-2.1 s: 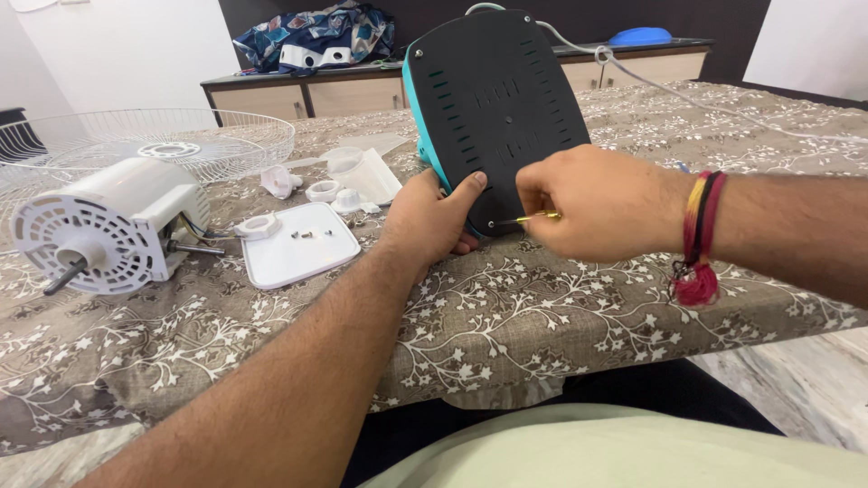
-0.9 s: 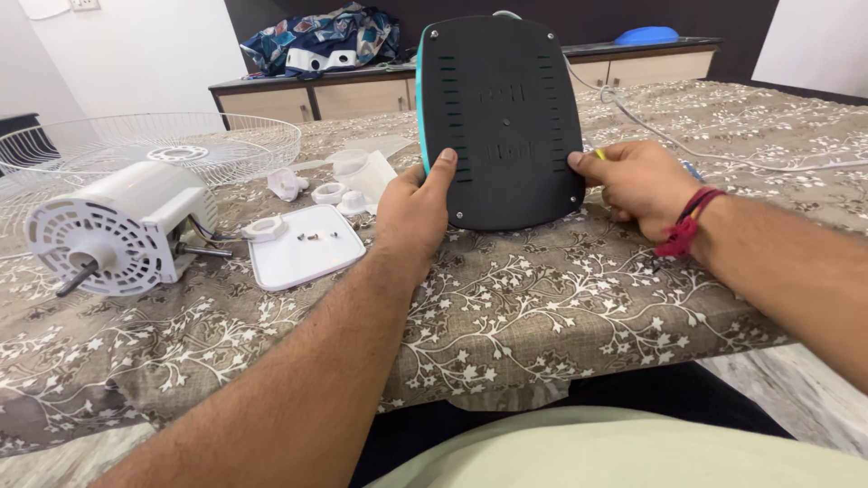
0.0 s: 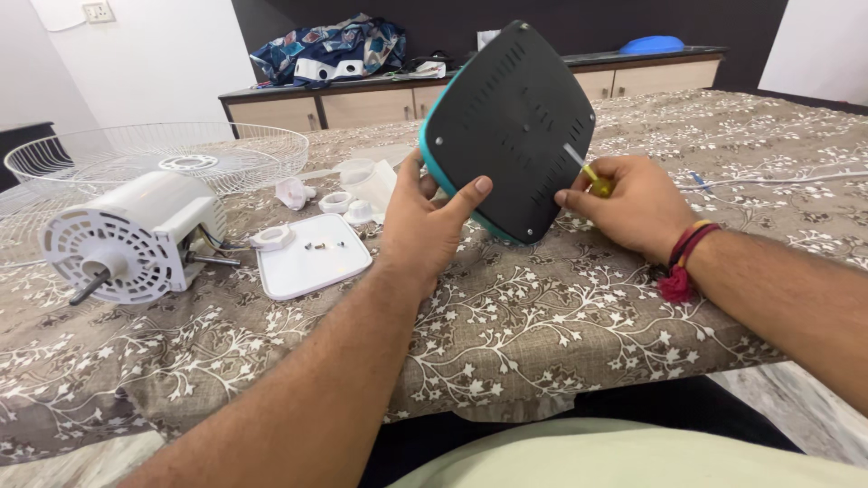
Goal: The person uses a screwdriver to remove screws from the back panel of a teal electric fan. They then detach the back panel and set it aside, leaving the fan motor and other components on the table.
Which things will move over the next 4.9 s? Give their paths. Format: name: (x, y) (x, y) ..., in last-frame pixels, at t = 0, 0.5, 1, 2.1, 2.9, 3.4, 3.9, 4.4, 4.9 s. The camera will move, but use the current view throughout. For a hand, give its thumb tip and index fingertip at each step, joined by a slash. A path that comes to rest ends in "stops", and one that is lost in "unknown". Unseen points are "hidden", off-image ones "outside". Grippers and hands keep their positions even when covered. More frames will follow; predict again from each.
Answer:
teal fan base with black bottom panel: (507, 131) (532, 127) (576, 130) (607, 131) (608, 130) (666, 115) (682, 129) stops
yellow screwdriver: (587, 169) (577, 147) hidden (503, 230) (412, 174) (436, 190) (439, 208) (451, 204) (478, 173)
left hand: (482, 186)/(445, 151) (484, 246)/(518, 180) (443, 204)/(415, 174) (461, 199)/(439, 189) (417, 172)/(438, 202) (445, 192)/(454, 218) (468, 198)/(447, 217) (464, 183)/(456, 206) (445, 211)/(454, 207)
right hand: (562, 200)/(575, 203) (519, 206)/(583, 137) (615, 179)/(640, 132) (525, 226)/(527, 225) (520, 215)/(478, 177) (563, 202)/(507, 167) (473, 227)/(470, 186) (482, 227)/(470, 221) (481, 182)/(479, 173)

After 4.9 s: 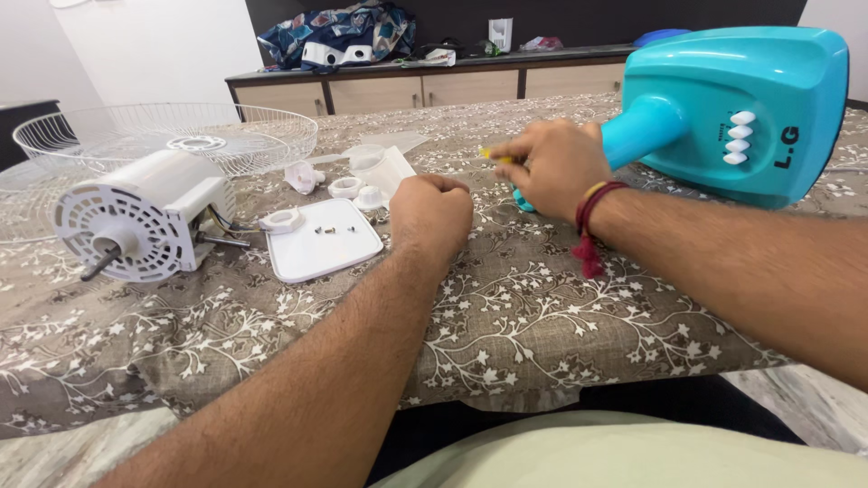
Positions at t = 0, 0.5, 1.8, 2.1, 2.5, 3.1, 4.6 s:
teal fan base with black bottom panel: (712, 119) (718, 117) (787, 121) stops
yellow screwdriver: (496, 156) (436, 190) stops
white square lid with screws: (323, 240) (323, 240) (323, 240) (323, 240) (330, 253) (362, 258) (496, 235)
white plastic ring nut: (281, 220) (281, 220) (281, 220) (281, 220) (290, 229) (306, 246) (477, 240)
left hand: (458, 197)/(467, 193) (462, 196)/(466, 198) (472, 201)/(475, 202) (397, 213)/(396, 204) (356, 262)/(335, 242) (415, 259)/(414, 258) (432, 262)/(432, 253)
right hand: (496, 168)/(494, 160) (526, 214)/(516, 185) (552, 214)/(545, 190) (513, 236)/(503, 212) (485, 254)/(478, 238) (461, 275)/(426, 244) (507, 249)/(540, 183)

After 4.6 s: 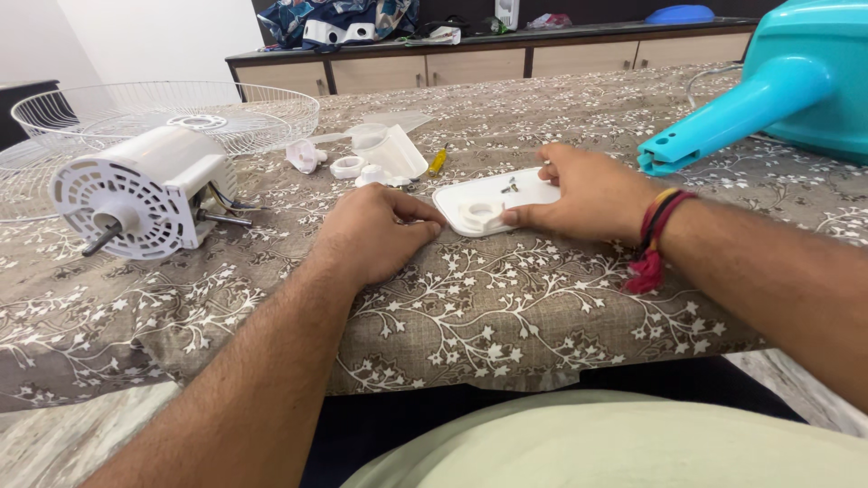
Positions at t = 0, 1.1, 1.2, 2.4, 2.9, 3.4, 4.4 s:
white square lid with screws: (499, 201) (533, 193) (536, 192) (585, 174) (593, 168) stops
white plastic ring nut: (479, 213) (539, 198) (541, 197) (621, 188) (617, 185) (611, 181) (611, 181)
small white plastic piece: (399, 180) (399, 180) (399, 180) (399, 180) (399, 180) (427, 184) (481, 190)
left hand: (434, 235)/(433, 226) (431, 231)/(431, 224) (430, 231)/(430, 223) (433, 231)/(427, 223) (430, 229)/(422, 224) (410, 216)/(404, 193) (480, 202)/(472, 185)
right hand: (510, 222)/(544, 154) (530, 218)/(553, 153) (540, 218)/(556, 148) (574, 204)/(582, 126) (533, 204)/(512, 175) (496, 227)/(468, 216) (494, 193)/(489, 183)

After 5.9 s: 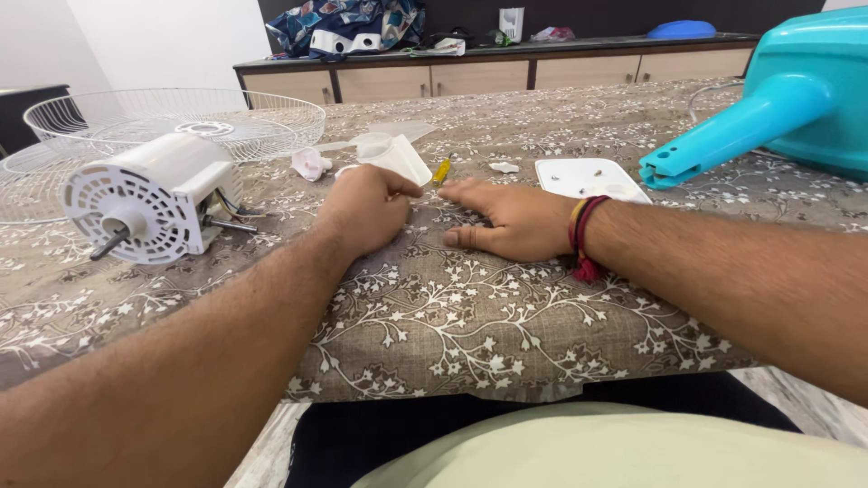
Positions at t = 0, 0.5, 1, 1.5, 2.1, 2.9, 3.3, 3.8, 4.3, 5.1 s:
white fan motor: (152, 197) (152, 197) (152, 197) (178, 193) (168, 187) (424, 176) (435, 182) (432, 182) (441, 183) (447, 181)
left hand: (408, 208)/(420, 200) (351, 214)/(367, 202) (236, 158)/(217, 121) (205, 216)/(165, 146) (174, 203)/(109, 164) (446, 189)/(389, 145) (449, 189)/(394, 154) (398, 160)/(380, 161) (404, 162)/(390, 169) (432, 180)/(399, 172)
right hand: (447, 241)/(446, 193) (487, 209)/(506, 171) (458, 241)/(458, 210) (458, 237)/(457, 210) (463, 239)/(457, 207) (481, 213)/(465, 208) (506, 200)/(499, 200) (491, 197)/(501, 197) (501, 203)/(488, 189) (502, 193)/(484, 196)

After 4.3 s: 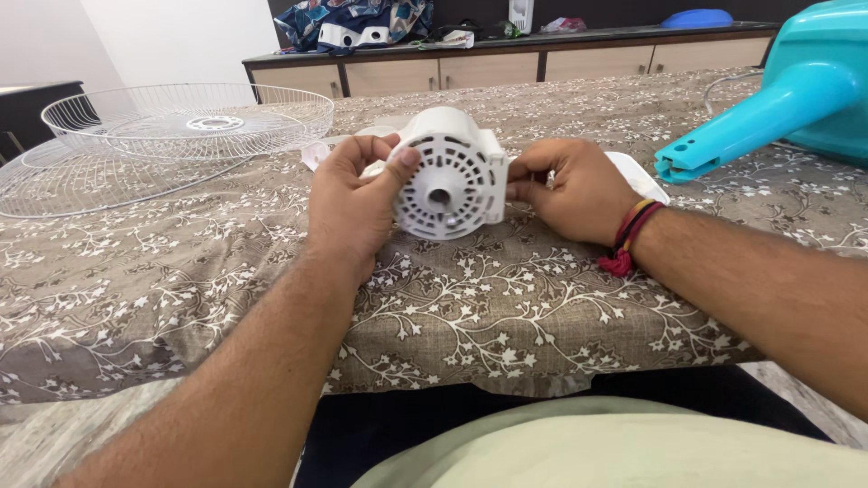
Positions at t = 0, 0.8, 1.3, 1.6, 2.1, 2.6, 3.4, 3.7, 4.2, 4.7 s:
white fan motor: (448, 174) (454, 171) (456, 173) (452, 172) (453, 170) (454, 171) (467, 174) stops
small metal screw: hidden hidden hidden hidden (592, 185) (586, 188) (531, 157) (527, 143) (521, 140) (492, 165)
left hand: (410, 153)/(396, 160) (438, 171)/(405, 163) (442, 179)/(450, 122) (440, 177)/(446, 129) (440, 173)/(441, 122) (439, 174)/(442, 125) (473, 237)/(460, 112) (497, 227)/(458, 120) (495, 222)/(461, 128) (492, 215)/(462, 114)
right hand: (508, 194)/(495, 180) (509, 185)/(491, 188) (514, 161)/(508, 191) (513, 174)/(513, 203) (594, 146)/(590, 137) (592, 189)/(589, 180) (539, 153)/(527, 162) (534, 145)/(532, 142) (527, 145)/(532, 142) (502, 176)/(501, 165)

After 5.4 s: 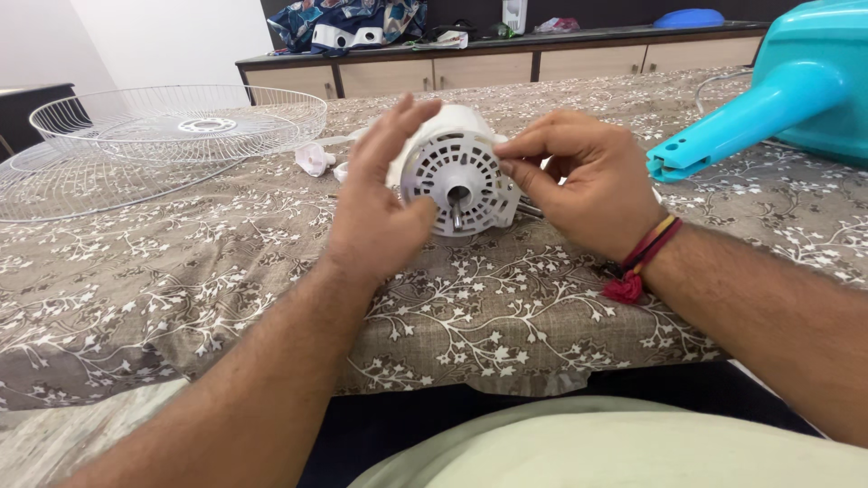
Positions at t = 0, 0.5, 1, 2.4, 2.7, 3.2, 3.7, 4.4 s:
white fan motor: (456, 171) (456, 173) (456, 173) (471, 127) (456, 135) (450, 131) stops
small metal screw: (498, 157) (477, 152) (441, 152) hidden hidden hidden hidden hidden
left hand: (421, 205)/(434, 105) (470, 157)/(473, 145) (434, 155)/(431, 159) (433, 83)/(447, 89) (417, 114)/(427, 125) (412, 132)/(424, 137) stops
right hand: (509, 168)/(500, 154) (473, 164)/(481, 162) (519, 166)/(533, 176) (507, 139)/(475, 167) (484, 148)/(476, 182) (473, 137)/(483, 92) (460, 115)/(479, 120) (468, 103)/(472, 109)

